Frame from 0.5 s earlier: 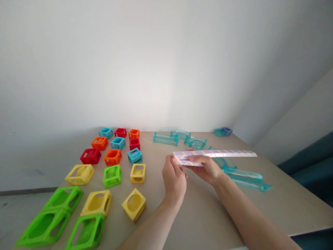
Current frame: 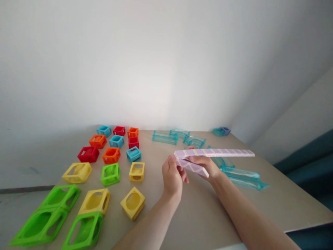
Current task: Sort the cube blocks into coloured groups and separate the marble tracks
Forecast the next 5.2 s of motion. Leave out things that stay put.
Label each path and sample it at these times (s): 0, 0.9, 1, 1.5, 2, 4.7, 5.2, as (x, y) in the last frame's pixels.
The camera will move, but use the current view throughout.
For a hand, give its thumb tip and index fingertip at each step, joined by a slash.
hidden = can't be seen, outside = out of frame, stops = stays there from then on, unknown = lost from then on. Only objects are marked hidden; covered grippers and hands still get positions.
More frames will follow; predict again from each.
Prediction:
purple and white snake puzzle strip: (211, 153) (217, 132) (220, 131) (213, 134) (232, 125) (154, 166) (154, 166)
left hand: (172, 153)/(180, 166) (187, 158)/(190, 161) (185, 155)/(188, 162) (181, 155)/(185, 171) (181, 159)/(190, 169) unknown
right hand: (191, 158)/(187, 153) (198, 145)/(196, 145) (195, 147)/(193, 146) (196, 148)/(193, 146) (197, 154)/(195, 148) (174, 146)/(169, 142) (171, 147)/(169, 144)

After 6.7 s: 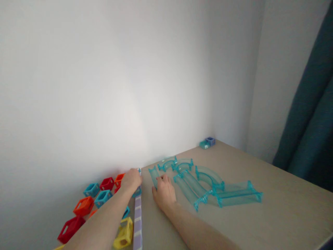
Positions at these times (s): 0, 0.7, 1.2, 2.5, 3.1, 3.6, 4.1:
small curved clear blue track: (167, 160) (171, 161) (161, 157) (154, 245) (151, 239) stops
small curved clear blue track: (168, 165) (168, 165) (163, 165) (162, 200) (166, 201) stops
small curved clear blue track: (184, 163) (184, 163) (184, 163) (184, 163) (187, 162) (175, 157) (144, 173)
small curved clear blue track: (184, 168) (184, 168) (184, 168) (184, 168) (188, 167) (176, 162) (175, 204)
left hand: (140, 176)/(137, 175) (168, 161)/(165, 159) (157, 170)/(154, 170) (160, 221)/(158, 227) (184, 164)/(181, 161) (168, 166)/(166, 167) (142, 177)/(140, 177)
right hand: (156, 187)/(156, 181) (166, 175)/(166, 170) (163, 167)/(162, 167) (168, 188)/(168, 191) (189, 175)/(184, 175) (171, 165)/(168, 174) (178, 216)/(179, 225)

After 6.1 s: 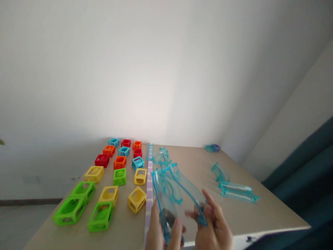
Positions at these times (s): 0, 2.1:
long wavy clear blue track: (164, 203) (164, 193)
long wavy clear blue track: (187, 190) (175, 189)
large curved clear blue track: (223, 172) (198, 168)
right hand: (207, 198)/(205, 187) (203, 170)/(206, 176)

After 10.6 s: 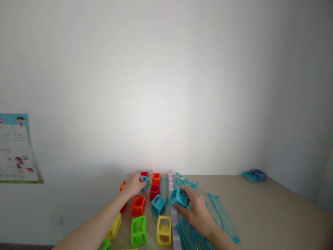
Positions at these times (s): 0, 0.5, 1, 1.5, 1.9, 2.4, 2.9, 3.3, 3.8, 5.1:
light blue cube block: (180, 199) (180, 198) (181, 199) (182, 207) (187, 196) (190, 193) (189, 199) (187, 202) (188, 199) (186, 211)
light blue cube block: (145, 183) (167, 184) (170, 187) (168, 196) (174, 189) (177, 188) (176, 191) (172, 199) (174, 200) (168, 210)
light blue cube block: (158, 205) (158, 205) (158, 205) (159, 204) (160, 204) (154, 192) (151, 190) (154, 194) (159, 199) (150, 210)
left hand: (145, 183)/(143, 185) (163, 183)/(162, 184) (166, 186)/(164, 187) (173, 201)/(168, 194) (163, 201)/(157, 194) (156, 188)/(155, 188) (151, 181)/(150, 181) (153, 190)/(154, 185) (162, 209)/(160, 188) (161, 223)/(157, 197)
right hand: (176, 204)/(176, 189) (177, 198)/(174, 190) (187, 190)/(176, 183) (179, 196)/(172, 187) (182, 189)/(180, 182) (183, 190)/(184, 183) (184, 188)/(182, 188) (181, 195)/(182, 185) (183, 193)/(183, 183) (176, 225)/(178, 199)

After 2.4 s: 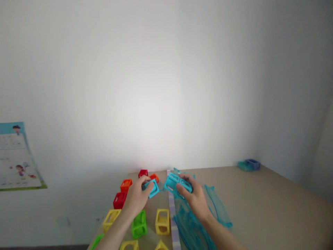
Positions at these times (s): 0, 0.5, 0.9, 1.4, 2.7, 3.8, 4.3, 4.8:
light blue cube block: (185, 187) (184, 192) (181, 195) (183, 192) (180, 203) (180, 205) (178, 204) (177, 208)
light blue cube block: (172, 183) (172, 186) (169, 194) (171, 194) (165, 204) (164, 201) (163, 202) (162, 205)
light blue cube block: (151, 188) (149, 187) (151, 190) (156, 194) (146, 204) (147, 196) (145, 200) (145, 200)
left hand: (153, 184)/(153, 185) (148, 179)/(148, 179) (149, 186)/(151, 182) (158, 203)/(157, 184) (158, 215)/(153, 193) (154, 210)/(147, 182) (153, 201)/(151, 182) (153, 205)/(151, 184)
right hand: (178, 184)/(179, 178) (179, 182)/(177, 182) (176, 189)/(177, 180) (178, 187)/(178, 178) (172, 216)/(173, 193) (174, 214)/(173, 195) (173, 212)/(171, 194) (170, 217)/(168, 198)

